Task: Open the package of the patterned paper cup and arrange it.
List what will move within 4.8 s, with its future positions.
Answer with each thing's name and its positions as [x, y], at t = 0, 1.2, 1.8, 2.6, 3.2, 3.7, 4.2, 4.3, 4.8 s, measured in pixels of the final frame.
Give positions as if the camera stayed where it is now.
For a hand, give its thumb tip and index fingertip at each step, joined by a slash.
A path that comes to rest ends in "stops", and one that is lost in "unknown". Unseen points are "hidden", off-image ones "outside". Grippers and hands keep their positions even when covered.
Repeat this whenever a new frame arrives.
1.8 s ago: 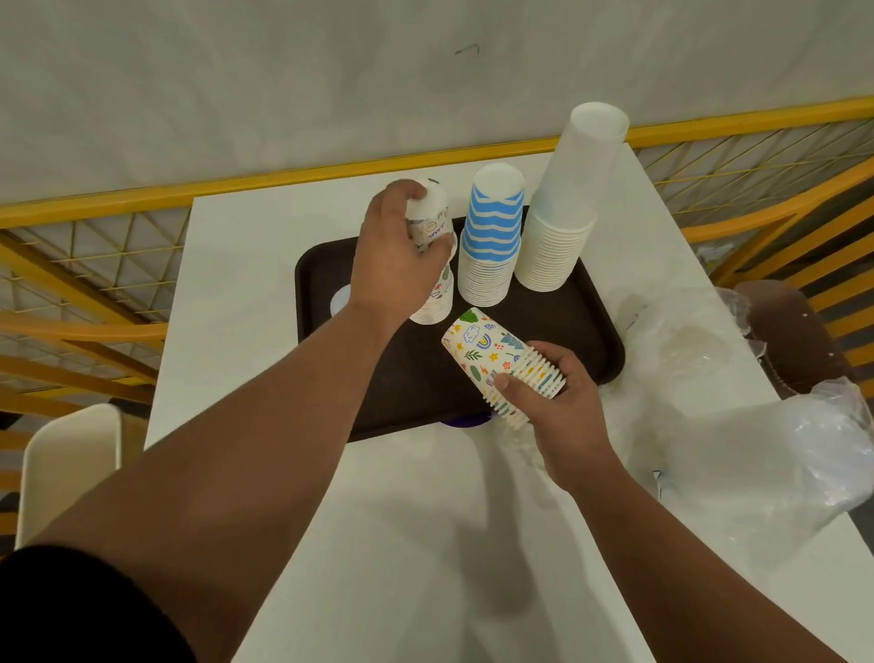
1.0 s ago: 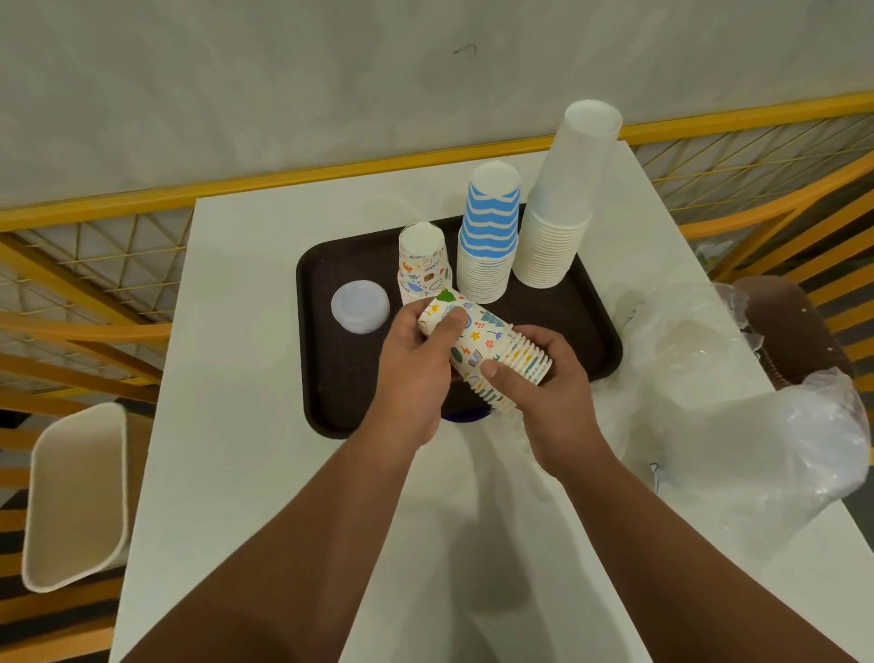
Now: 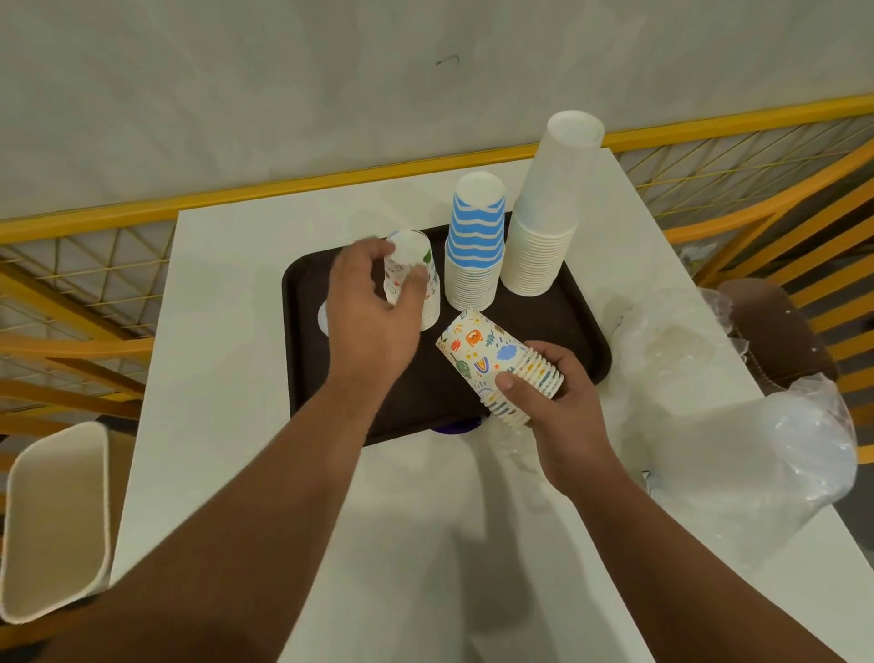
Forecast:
stack of patterned paper cups: [497, 364] [511, 383] [488, 375] [503, 376] [489, 374] [493, 373] [499, 379] [503, 375] [484, 372]
patterned paper cup: hidden hidden hidden [402, 206] [409, 258] hidden hidden hidden hidden
patterned paper cup: hidden hidden hidden hidden hidden [419, 272] [415, 251] stops
left hand: [417, 266]/[391, 245] [422, 277]/[406, 235] [470, 352]/[451, 329] [415, 214]/[388, 179] [467, 344]/[457, 317] [417, 254]/[390, 237] [428, 264]/[413, 230] [425, 251]/[405, 221] [466, 356]/[451, 333]
right hand: [498, 384]/[518, 349] [514, 404]/[531, 367] [487, 396]/[509, 361] [502, 394]/[524, 357] [500, 383]/[508, 355] [498, 385]/[514, 349] [515, 389]/[527, 359] [520, 384]/[527, 357] [493, 390]/[509, 354]

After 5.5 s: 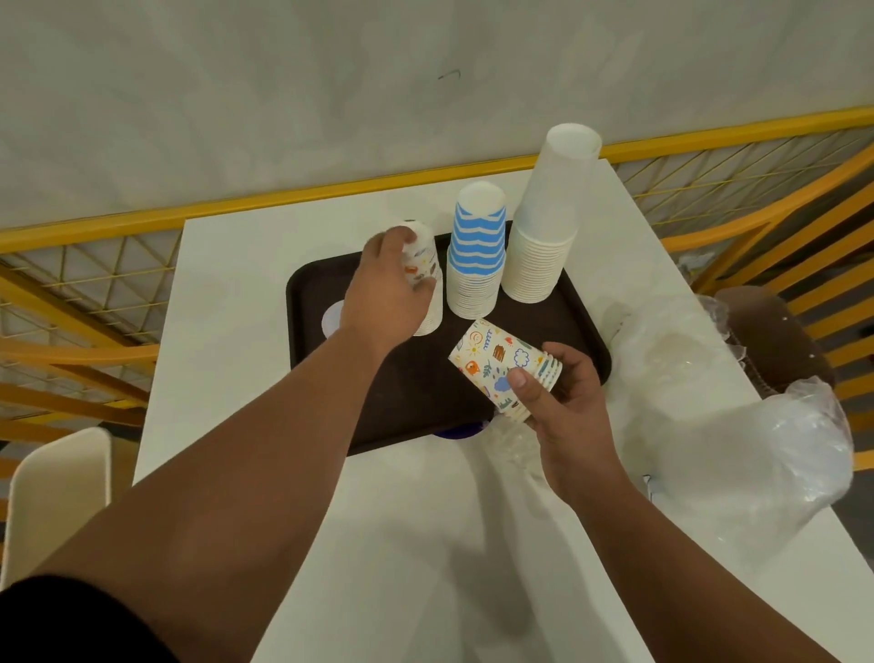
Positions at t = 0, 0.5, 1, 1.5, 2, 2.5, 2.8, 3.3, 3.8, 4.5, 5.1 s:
stack of patterned paper cups: [503, 368] [484, 366] [500, 365] [500, 363] [497, 363] [503, 364] [493, 362] [481, 362] [490, 358] [405, 343] [412, 186]
patterned paper cup: hidden hidden [415, 200] [414, 242] [414, 242] hidden hidden hidden hidden hidden hidden
patterned paper cup: hidden hidden hidden hidden [434, 289] [418, 247] [415, 249] [415, 249] hidden hidden hidden
patterned paper cup: hidden hidden hidden hidden hidden hidden hidden [425, 316] [422, 240] [413, 248] hidden
left hand: [427, 275]/[411, 234] [467, 335]/[446, 313] [437, 208]/[406, 169] [464, 301]/[440, 282] [446, 272]/[408, 245] [439, 260]/[415, 225] [481, 319]/[452, 299] [425, 281]/[397, 266] [444, 245]/[420, 193] [409, 330]/[381, 299] [426, 205]/[398, 160]
right hand: [514, 378]/[536, 345] [492, 376]/[512, 345] [508, 375]/[527, 349] [508, 373]/[526, 348] [501, 372]/[527, 346] [512, 376]/[533, 352] [501, 366]/[518, 342] [488, 381]/[505, 346] [500, 375]/[526, 353] [435, 370]/[453, 337] [420, 392]/[447, 339]

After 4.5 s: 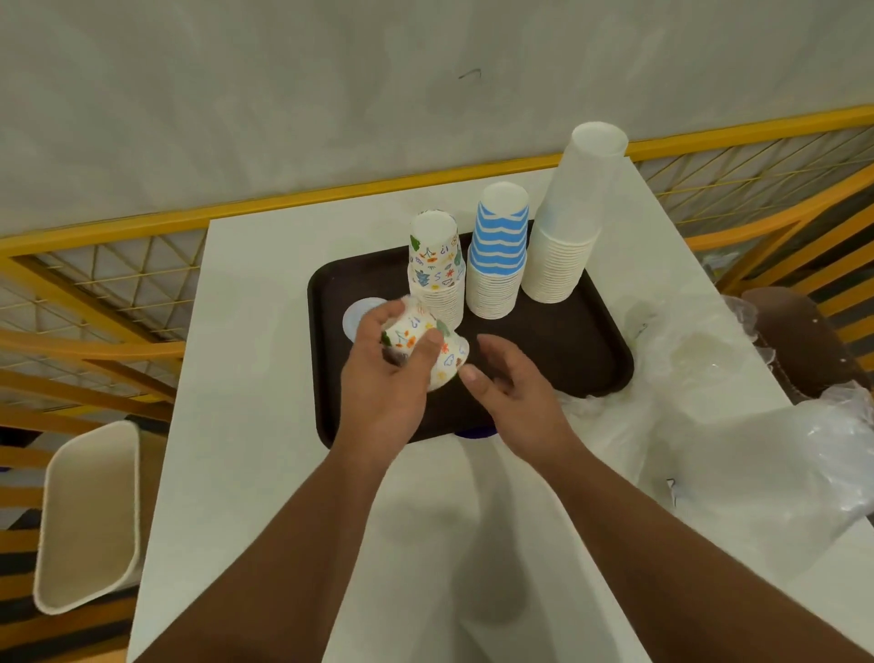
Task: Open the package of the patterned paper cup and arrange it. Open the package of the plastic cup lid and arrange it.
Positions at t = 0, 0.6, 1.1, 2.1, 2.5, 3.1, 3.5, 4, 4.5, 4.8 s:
stack of patterned paper cups: [426, 343] [435, 186] [441, 244] [433, 247] stops
clear plastic lid bag: [778, 476] [778, 476] [778, 476] [778, 476] [806, 502] [752, 566] [649, 561] [455, 528] [493, 569] [493, 588]
stack of translucent plastic lids: [776, 462] [776, 462] [776, 462] [776, 462] [791, 487] [732, 544] [637, 543] [473, 495] [485, 530] [487, 548]
left hand: [432, 330]/[403, 299] [450, 205]/[422, 160] [453, 254]/[433, 219] [840, 382]/[772, 352] [865, 458]/[787, 422] [801, 531]/[761, 504] [664, 521]/[623, 490] [398, 476]/[448, 466] [479, 523]/[484, 517] [483, 542]/[479, 519]
right hand: [456, 370]/[474, 337] [439, 392]/[466, 339] [439, 392]/[464, 338] outside [818, 471]/[786, 475] [780, 532]/[746, 547] [698, 532]/[653, 521] [553, 497]/[517, 479] [526, 527]/[501, 522] [511, 563]/[485, 565]

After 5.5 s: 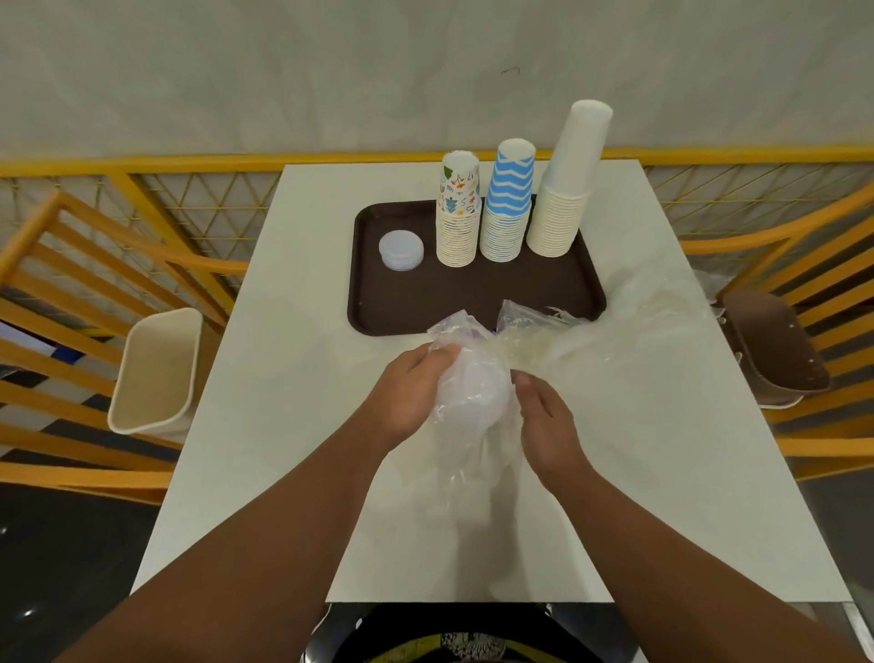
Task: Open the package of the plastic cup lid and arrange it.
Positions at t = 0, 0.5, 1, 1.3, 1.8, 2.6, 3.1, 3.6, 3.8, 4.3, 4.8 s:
clear plastic lid bag: [471, 403] [465, 389] [467, 351] [480, 272] [590, 178] [535, 187] [516, 235] [476, 307] [461, 332] stops
left hand: [452, 345]/[472, 354] [446, 329]/[465, 345] [451, 277]/[470, 296] [473, 181]/[486, 220] [633, 211]/[595, 160] [534, 195]/[517, 206] [497, 248]/[505, 216] [436, 330]/[467, 310] [411, 366]/[439, 349] [439, 355]/[438, 354] [445, 333]/[442, 333]
right hand: [519, 373]/[498, 371] [494, 371]/[481, 345] [503, 335]/[498, 300] [510, 256]/[517, 191] [607, 114]/[600, 113] [612, 124]/[611, 133] [510, 240]/[510, 227] [502, 342]/[484, 318] [509, 363]/[484, 348] [483, 347]/[484, 349] [485, 341]/[482, 332]

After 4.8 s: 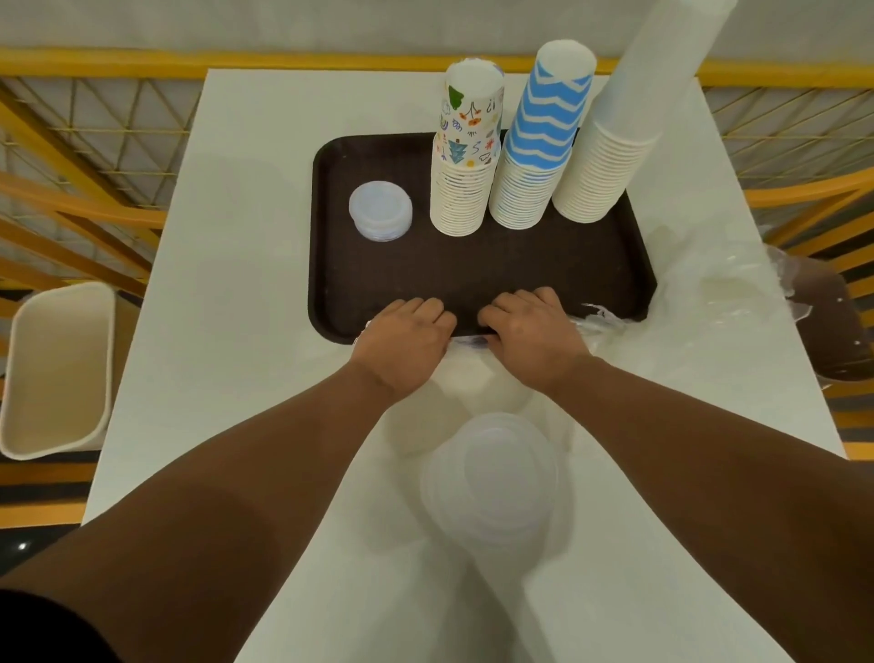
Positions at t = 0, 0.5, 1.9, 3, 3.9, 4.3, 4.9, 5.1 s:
clear plastic lid bag: [467, 346] [468, 347] [437, 355] stops
stack of translucent plastic lids: [492, 481] [492, 481] [492, 481] [444, 473] [530, 291] [573, 243] [545, 237] [543, 231]
left hand: [443, 334]/[439, 333] [450, 328]/[449, 325] [474, 347]/[462, 318] [476, 545]/[434, 469] [592, 335]/[525, 219] [632, 266]/[572, 174] [606, 243]/[615, 99] [613, 226]/[616, 83]
right hand: [496, 343]/[492, 331] [484, 336]/[490, 328] [557, 394]/[534, 366] [432, 514]/[473, 442] [458, 388]/[513, 273] [496, 341]/[547, 227] [470, 300]/[516, 204] [473, 284]/[520, 203]

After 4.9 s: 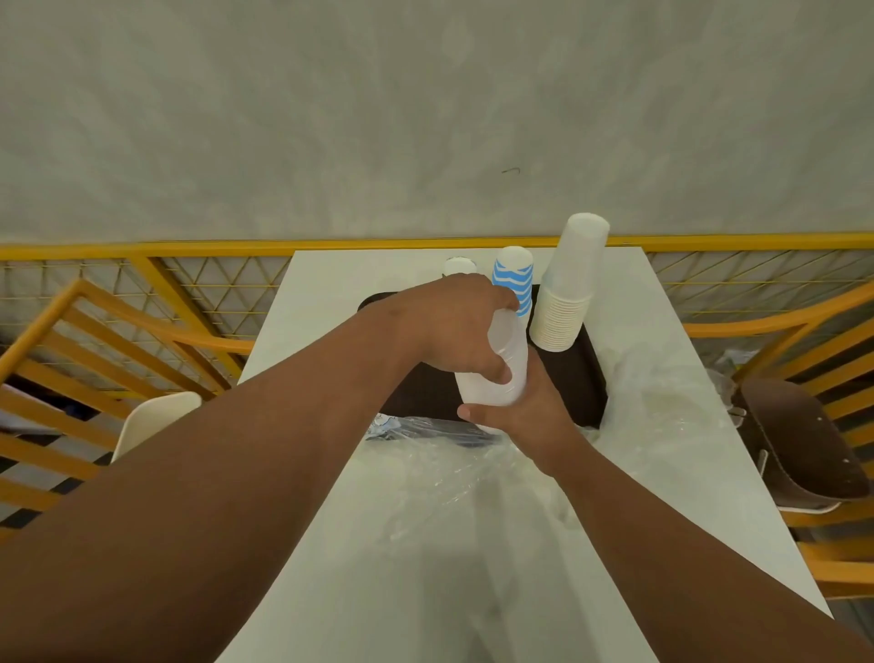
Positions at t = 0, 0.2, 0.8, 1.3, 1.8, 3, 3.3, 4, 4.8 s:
stack of translucent plastic lids: [493, 366] [494, 363] [488, 356] [484, 340] [483, 343] [477, 347] [475, 349] [478, 349] [481, 352]
translucent plastic lid: hidden [501, 327] [448, 256] [403, 331] [406, 337] [398, 324] [398, 324] [398, 324] hidden
translucent plastic lid: hidden hidden hidden hidden hidden hidden [478, 318] [424, 243] [408, 336]
left hand: [513, 371]/[519, 295] [516, 362]/[519, 287] [462, 286]/[468, 224] [409, 348]/[417, 314] [411, 360]/[419, 321] [426, 272]/[422, 261] [485, 358]/[491, 296] [439, 278]/[429, 215] [409, 361]/[418, 308]
right hand: [452, 407]/[484, 344] [456, 397]/[489, 342] [451, 394]/[491, 334] [442, 367]/[489, 321] [444, 370]/[487, 323] [438, 378]/[483, 324] [442, 381]/[476, 332] [441, 375]/[484, 321] [444, 378]/[486, 327]

